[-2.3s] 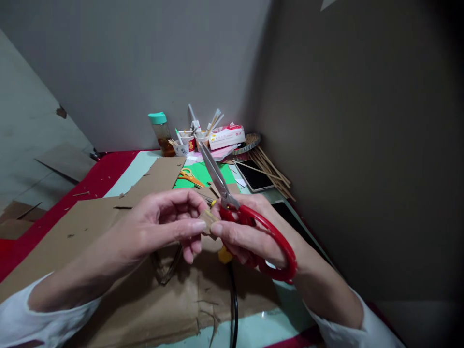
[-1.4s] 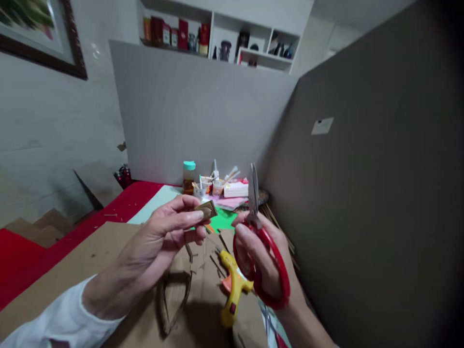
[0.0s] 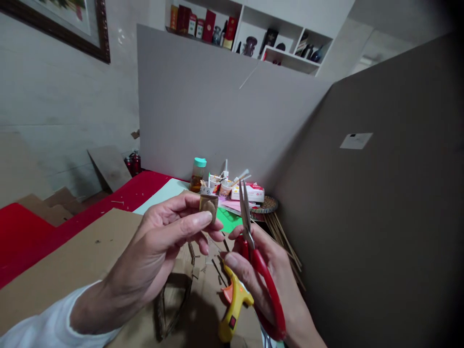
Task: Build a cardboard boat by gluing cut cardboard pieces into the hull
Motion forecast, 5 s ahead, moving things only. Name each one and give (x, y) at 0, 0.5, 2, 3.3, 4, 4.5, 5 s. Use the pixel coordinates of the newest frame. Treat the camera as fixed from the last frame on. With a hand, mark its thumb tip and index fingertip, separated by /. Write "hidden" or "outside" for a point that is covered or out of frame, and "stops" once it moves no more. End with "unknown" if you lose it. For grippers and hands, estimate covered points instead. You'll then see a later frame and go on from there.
large red-handled scissors: (252, 249) (237, 277) (243, 271) (246, 281) (244, 281) (244, 285) (250, 284)
small cardboard piece: (209, 208) (215, 214) (215, 226) (209, 242) (200, 252) (192, 249) (195, 246)
left hand: (218, 213)/(220, 213) (224, 222)/(224, 217) (224, 232)/(218, 238) (216, 251)/(217, 257) (201, 265)/(212, 267) (192, 257)/(195, 259) (197, 256)/(192, 250)
right hand: (217, 257)/(230, 247) (203, 276)/(209, 251) (216, 266)/(234, 278) (226, 273)/(249, 289) (220, 287)/(250, 293) (217, 288)/(246, 292) (225, 315)/(235, 298)

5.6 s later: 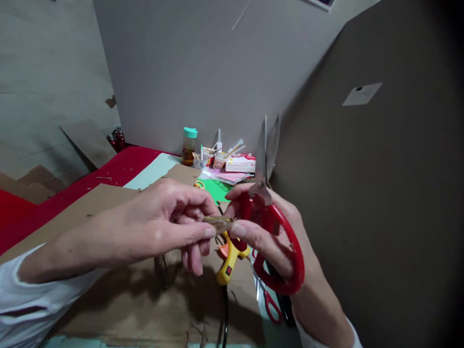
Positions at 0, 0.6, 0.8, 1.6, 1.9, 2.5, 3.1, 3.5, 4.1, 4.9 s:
large red-handled scissors: (265, 203) (278, 197) (278, 198) (284, 196) (281, 195) (269, 197) (271, 196) stops
small cardboard piece: (218, 224) (237, 204) (236, 204) (233, 202) (231, 202) (228, 203) (233, 204) (234, 210) (233, 204) (224, 196)
left hand: (223, 231)/(213, 241) (229, 212)/(237, 196) (228, 211)/(241, 208) (236, 201)/(232, 204) (234, 199)/(235, 202) (234, 204)/(236, 203) (240, 193)/(243, 198) (239, 201)/(242, 199) (244, 200)/(250, 205) (230, 197)/(225, 206)
right hand: (218, 226)/(229, 204) (242, 194)/(245, 191) (244, 196)/(244, 190) (246, 198)/(246, 187) (243, 201)/(244, 187) (225, 215)/(238, 191) (239, 207)/(237, 193) (239, 206)/(238, 195) (232, 205)/(243, 192) (231, 207)/(246, 192)

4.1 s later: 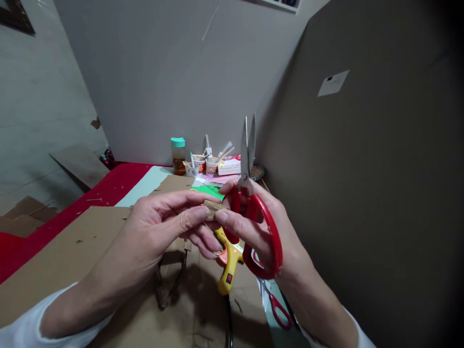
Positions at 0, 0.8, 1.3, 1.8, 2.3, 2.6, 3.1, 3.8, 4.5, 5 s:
large red-handled scissors: (249, 195) (250, 194) (228, 241) (227, 249) (216, 246) (206, 243) (210, 240) stops
small cardboard piece: (212, 210) (202, 203) (154, 167) (152, 169) (154, 170) (172, 185) (179, 191) stops
left hand: (223, 204)/(230, 208) (207, 203)/(205, 214) (162, 167)/(156, 177) (159, 169)/(152, 174) (162, 170)/(154, 175) (181, 187)/(178, 191) (185, 193)/(183, 199) (184, 194)/(182, 198) (186, 190)/(181, 194) (187, 191)/(184, 194)
right hand: (208, 212)/(224, 196) (208, 214)/(225, 196) (192, 259)/(206, 245) (187, 262)/(202, 260) (181, 271)/(197, 260) (159, 259)/(179, 245) (166, 268)/(188, 241) (169, 259)/(191, 239) (166, 273)/(181, 223) (177, 258)/(187, 233)

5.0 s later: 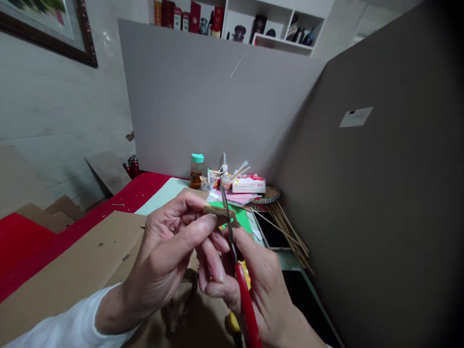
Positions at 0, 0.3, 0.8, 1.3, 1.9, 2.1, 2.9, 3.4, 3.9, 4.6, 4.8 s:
large red-handled scissors: (238, 264) (238, 265) (248, 268) (250, 268) (248, 272) (250, 273) (244, 278) (264, 262) (271, 262) (275, 254) (270, 255)
small cardboard piece: (218, 215) (216, 214) (210, 220) (208, 221) (210, 226) (208, 231) (206, 244) (189, 244) (230, 249) (238, 247) (238, 249)
left hand: (224, 216)/(221, 218) (219, 215)/(218, 218) (213, 221)/(210, 226) (214, 226)/(208, 232) (216, 230)/(216, 240) (211, 235)/(215, 241) (214, 249)/(209, 258) (192, 247)/(184, 248) (235, 247)/(230, 257) (244, 237)/(247, 239) (241, 242)/(240, 247)
right hand: (205, 279)/(211, 253) (208, 276)/(217, 262) (221, 288)/(244, 277) (222, 275)/(243, 274) (221, 281)/(234, 267) (230, 272)/(248, 283) (233, 273)/(239, 286) (226, 258)/(242, 278) (227, 275)/(241, 280) (242, 246)/(248, 267) (236, 250)/(245, 270)

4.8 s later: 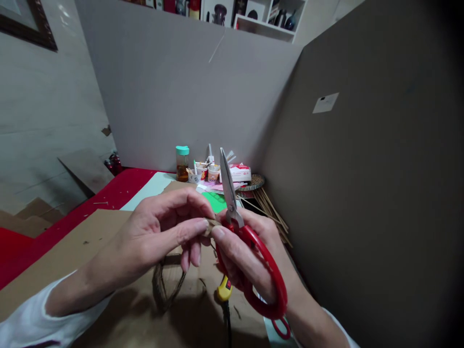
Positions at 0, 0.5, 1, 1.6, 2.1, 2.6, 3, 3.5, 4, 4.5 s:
large red-handled scissors: (239, 229) (244, 225) (249, 221) (243, 232) (241, 233) (241, 220) (240, 222) (232, 234) (212, 245) (258, 217)
small cardboard piece: (211, 227) (207, 222) (215, 226) (214, 227) (214, 228) (193, 204) (197, 208) (183, 194) (183, 195) (214, 218)
left hand: (213, 220)/(214, 225) (208, 215)/(203, 219) (215, 209)/(213, 217) (220, 229)/(217, 240) (228, 233)/(216, 243) (200, 204)/(193, 210) (203, 210)/(195, 213) (187, 196)/(182, 201) (187, 197)/(186, 200) (223, 223)/(216, 227)
right hand: (207, 227)/(220, 245) (203, 237)/(222, 238) (215, 219)/(228, 234) (208, 243)/(218, 238) (207, 243)/(221, 239) (200, 231)/(213, 219) (203, 228)/(211, 224) (190, 245)/(202, 222) (167, 269)/(190, 248) (204, 229)/(224, 205)

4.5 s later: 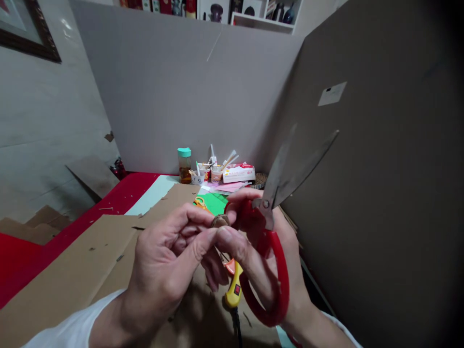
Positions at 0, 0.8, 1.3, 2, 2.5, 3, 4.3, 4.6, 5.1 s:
large red-handled scissors: (267, 220) (266, 216) (245, 228) (219, 242) (218, 245) (219, 244) (231, 243) (233, 243) (236, 248)
small cardboard piece: (220, 222) (225, 225) (188, 198) (185, 195) (188, 197) (189, 198) (192, 202) (194, 204) (191, 215)
left hand: (229, 227)/(222, 231) (230, 230)/(226, 241) (192, 202)/(191, 208) (194, 199)/(192, 202) (194, 200)/(192, 202) (195, 200)/(194, 205) (198, 204)/(198, 204) (199, 206)/(205, 208) (197, 219)/(204, 228)

